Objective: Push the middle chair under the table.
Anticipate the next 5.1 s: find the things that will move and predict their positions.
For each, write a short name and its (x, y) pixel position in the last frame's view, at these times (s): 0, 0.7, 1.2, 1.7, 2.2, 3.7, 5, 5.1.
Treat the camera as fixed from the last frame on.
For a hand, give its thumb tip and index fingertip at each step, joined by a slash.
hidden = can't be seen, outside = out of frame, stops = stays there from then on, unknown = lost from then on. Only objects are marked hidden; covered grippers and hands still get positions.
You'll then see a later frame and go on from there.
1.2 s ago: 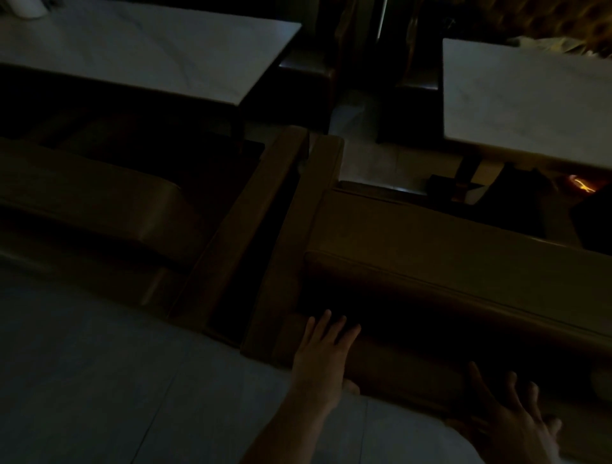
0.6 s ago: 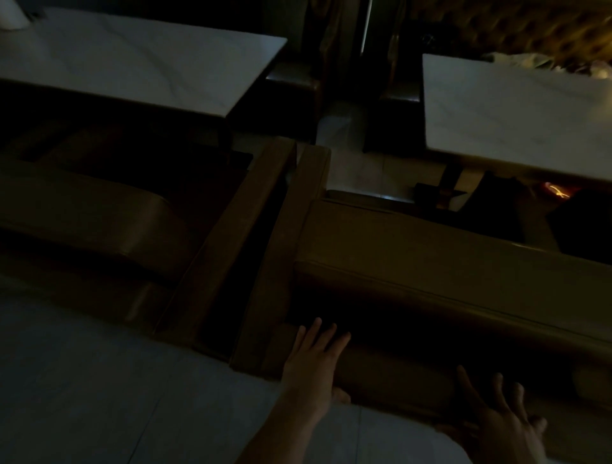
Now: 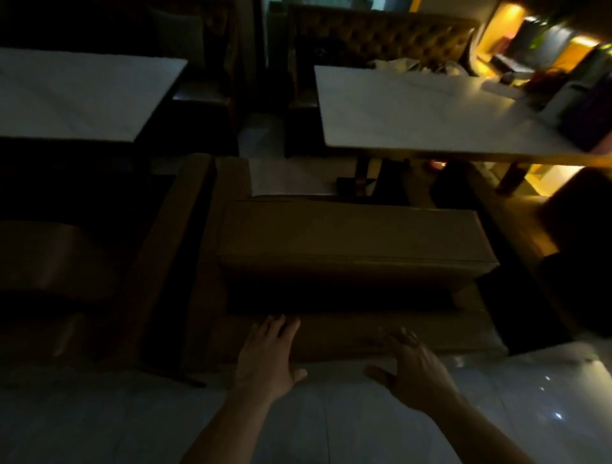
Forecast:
brown leather armchair: (559, 244) (559, 244) (559, 244) (559, 244) (559, 244) (590, 299) (565, 272) (564, 272)
left hand: (308, 366)/(297, 311) (563, 434)/(508, 342) outside outside outside outside outside outside
right hand: (364, 368)/(377, 324) outside outside outside outside outside outside outside

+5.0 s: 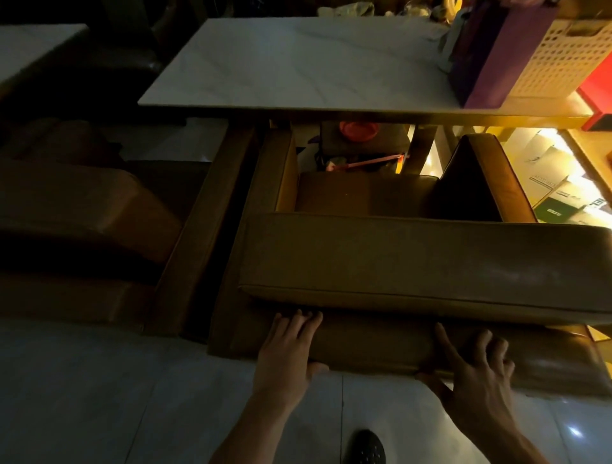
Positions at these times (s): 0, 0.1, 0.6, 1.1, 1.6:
brown leather armchair: (406, 258) (407, 258) (408, 245) (408, 256) (401, 260)
left hand: (332, 362)/(320, 309) (332, 361)/(321, 309) (337, 346)/(325, 296) (326, 348)/(317, 298) (326, 347)/(317, 298)
right hand: (417, 372)/(443, 329) (415, 369)/(444, 331) (423, 352)/(445, 306) (407, 357)/(435, 322) (413, 341)/(436, 324)

